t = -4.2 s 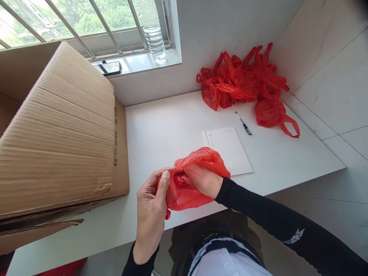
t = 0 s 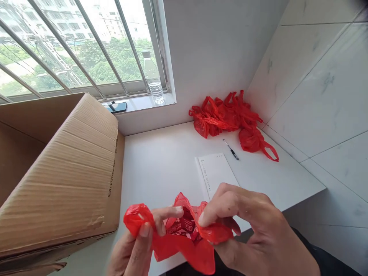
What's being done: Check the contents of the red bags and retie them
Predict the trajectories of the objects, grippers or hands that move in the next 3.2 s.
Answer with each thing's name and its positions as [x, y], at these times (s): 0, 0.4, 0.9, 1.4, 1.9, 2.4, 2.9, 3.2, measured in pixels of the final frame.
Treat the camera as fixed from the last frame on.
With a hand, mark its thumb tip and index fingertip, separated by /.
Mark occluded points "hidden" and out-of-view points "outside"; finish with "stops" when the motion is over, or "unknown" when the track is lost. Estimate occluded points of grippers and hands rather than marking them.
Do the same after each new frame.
red plastic bag: [183, 232] [175, 237] [189, 223] [186, 241] [190, 231] [181, 230] [183, 227] [183, 225]
right hand: [209, 234]/[203, 237] [181, 262]/[173, 257] [191, 260]/[191, 256] [189, 213]/[176, 210] [208, 205]/[204, 208] [194, 228]/[191, 219] [195, 222]/[190, 213] [193, 221]/[188, 210]

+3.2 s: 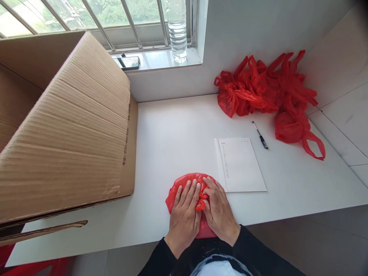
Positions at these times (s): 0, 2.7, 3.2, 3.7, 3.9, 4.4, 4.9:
red plastic bag: [193, 201] [32, 124] stops
red plastic bag: [228, 100] [228, 100] [228, 100] [215, 126] [200, 157] [196, 204] [204, 192]
left hand: [197, 206]/[202, 187] outside unknown

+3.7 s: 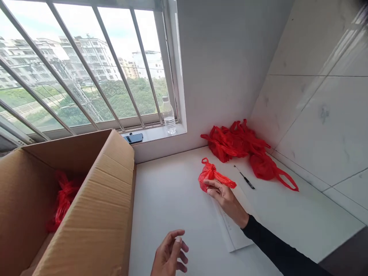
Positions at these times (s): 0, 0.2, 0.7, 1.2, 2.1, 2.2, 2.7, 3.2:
red plastic bag: [210, 178] [204, 211] [212, 275] [216, 253] [219, 252] [218, 255] [219, 250] [219, 258]
right hand: [209, 188]/[204, 182] [221, 241]/[210, 227] [235, 256]/[225, 250] [236, 249]/[231, 249] [234, 245]/[234, 248] [240, 236]/[241, 243] [247, 231]/[247, 234] outside

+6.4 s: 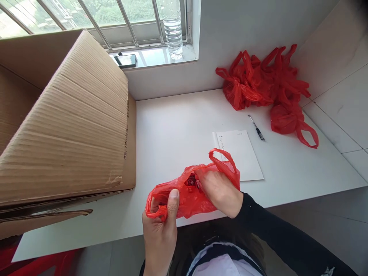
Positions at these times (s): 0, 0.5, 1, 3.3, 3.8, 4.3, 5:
red plastic bag: [193, 193] [194, 194] [200, 192] [201, 187] [196, 192] [190, 196] [199, 195]
left hand: [176, 193]/[178, 186] [181, 191]/[184, 186] [185, 191]/[179, 180] unknown

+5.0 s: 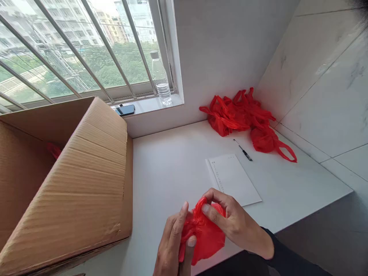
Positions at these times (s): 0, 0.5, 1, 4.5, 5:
red plastic bag: [202, 232] [198, 228] [196, 227] hidden hidden
left hand: [190, 236]/[187, 205] [166, 241]/[170, 258] [174, 254]/[165, 221] unknown
right hand: [202, 205]/[202, 214] [217, 189]/[215, 197] [221, 184]/[214, 183] [206, 186]/[199, 183] [210, 129]/[211, 126]

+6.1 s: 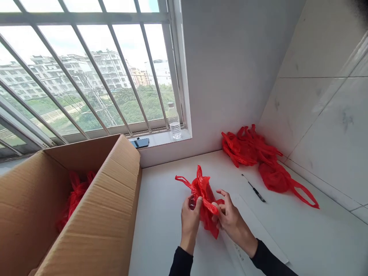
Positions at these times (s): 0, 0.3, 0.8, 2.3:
red plastic bag: [204, 209] [186, 218] [181, 242] outside
red plastic bag: [204, 187] [211, 198] [221, 160] [221, 160]
left hand: [199, 196]/[197, 196] [184, 208]/[186, 207] [179, 249]/[180, 253] [175, 272]/[179, 258]
right hand: [213, 205]/[213, 196] [214, 186]/[213, 190] [214, 177]/[211, 172] [233, 254]/[233, 259]

